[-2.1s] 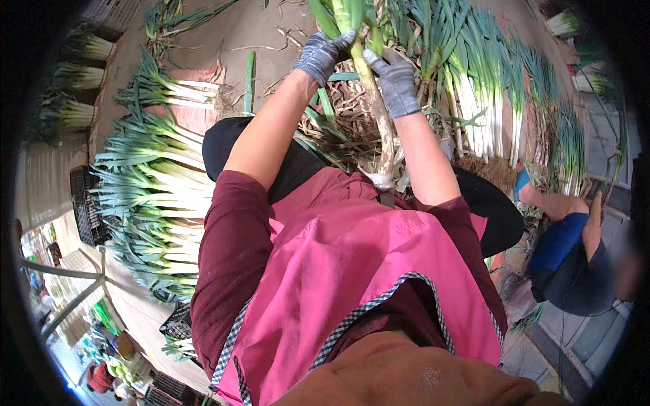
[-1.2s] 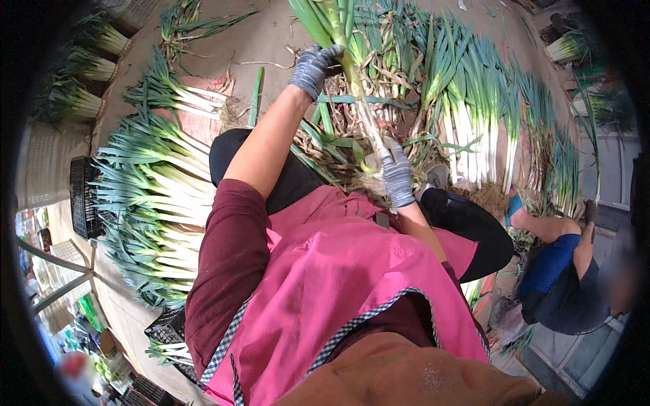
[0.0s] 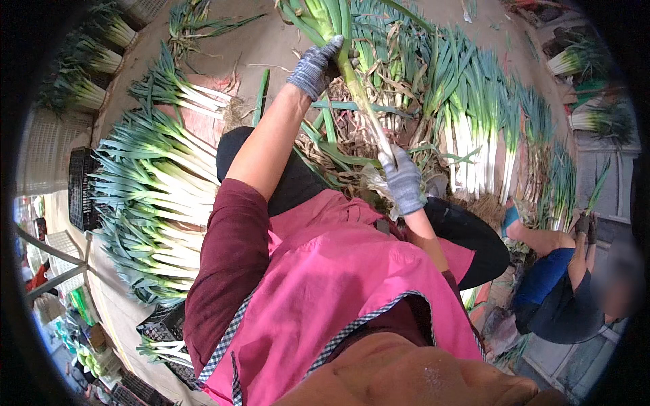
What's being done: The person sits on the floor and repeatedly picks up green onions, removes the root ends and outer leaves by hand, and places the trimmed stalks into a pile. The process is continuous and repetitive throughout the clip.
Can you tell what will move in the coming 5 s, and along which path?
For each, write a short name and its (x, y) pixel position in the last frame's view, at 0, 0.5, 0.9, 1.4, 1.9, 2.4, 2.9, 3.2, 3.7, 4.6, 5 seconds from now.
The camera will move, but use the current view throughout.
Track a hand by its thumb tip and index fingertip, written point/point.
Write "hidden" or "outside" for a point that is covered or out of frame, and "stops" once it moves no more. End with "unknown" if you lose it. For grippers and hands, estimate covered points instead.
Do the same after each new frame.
large green onion with a long white stalk: (351, 79) (367, 103) (371, 95) (363, 101) (332, 83) (339, 70) (388, 32) (355, 61) (341, 88) (325, 75) (350, 86)
left hand: (338, 38)/(346, 42) (365, 72)/(371, 74) (373, 76)/(373, 77) (364, 69)/(367, 72) (310, 36)/(317, 37) (350, 43)/(343, 53) (396, 135)/(397, 120) (348, 42)/(355, 53) (338, 36)/(335, 44) (312, 28)/(312, 36) (366, 66)/(369, 77)
right hand: (382, 157)/(392, 146) (364, 109)/(366, 100) (364, 105)/(378, 99) (365, 122)/(375, 101) (400, 190)/(402, 186) (372, 152)/(381, 131) (407, 143)/(408, 128) (382, 156)/(395, 137) (368, 134)/(354, 127) (419, 179)/(426, 163) (355, 47)/(360, 50)

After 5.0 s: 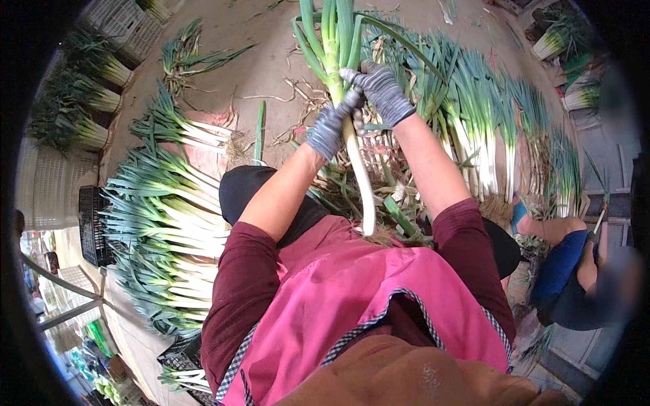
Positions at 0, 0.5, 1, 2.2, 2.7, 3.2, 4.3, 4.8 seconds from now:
large green onion with a long white stalk: (342, 112) (314, 126) (397, 70) hidden hidden hidden hidden hidden
large green onion with dry outer skin: (425, 117) (425, 117) (425, 117) (425, 117) (421, 132) (418, 114) (386, 113) (378, 121)
left hand: (355, 91)/(359, 101) (304, 78)/(312, 97) (382, 90)/(381, 89) (372, 181)/(369, 166) (341, 189)/(341, 170) (344, 189)/(338, 172) (370, 82)/(369, 86) (387, 133)/(379, 126)
right hand: (341, 73)/(347, 75) (362, 96)/(362, 108) (398, 149)/(402, 146) (346, 190)/(344, 180) (410, 149)/(417, 149) (410, 136)/(413, 137) (393, 198)/(393, 190) (386, 189)/(382, 185)

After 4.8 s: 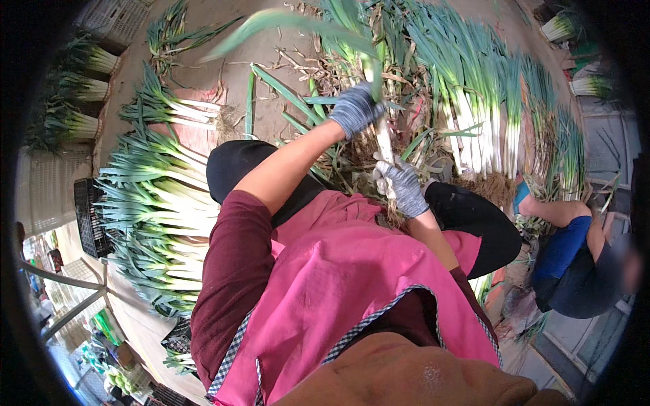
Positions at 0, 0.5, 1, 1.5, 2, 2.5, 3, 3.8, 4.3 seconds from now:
large green onion with dry outer skin: (374, 91) (361, 93) (301, 90) (247, 80) (304, 79) (281, 113) (301, 111) (298, 99) (300, 105)
left hand: (383, 105)/(375, 96) (352, 61)/(347, 65) (297, 30)/(299, 36) (222, 40)/(226, 41) (292, 50)/(297, 53) (244, 50)/(271, 53) (281, 40)/(303, 49) (297, 56)/(300, 63) (296, 49)/(296, 60)
right hand: (382, 165)/(378, 160) (395, 170)/(379, 157) (353, 171)/(347, 162) (417, 191)/(411, 193) (323, 93)/(326, 70) (352, 168)/(348, 163) (325, 121)/(319, 110) (315, 118)/(323, 104) (357, 164)/(369, 155)

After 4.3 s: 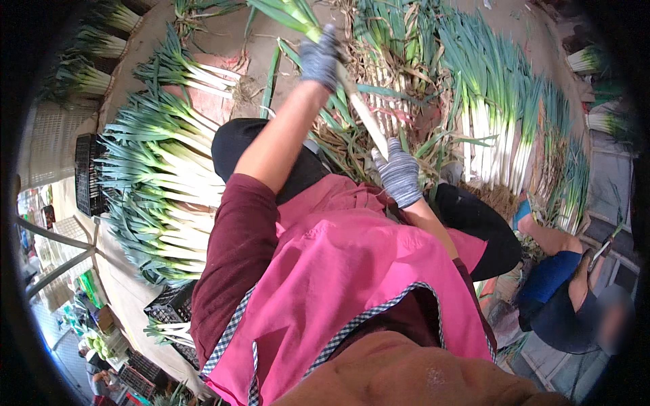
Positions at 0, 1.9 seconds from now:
large green onion with dry outer skin: (343, 79) (334, 65)
left hand: (337, 27)/(335, 38) (286, 4)/(314, 12)
right hand: (376, 151)/(389, 144) (389, 132)/(376, 143)

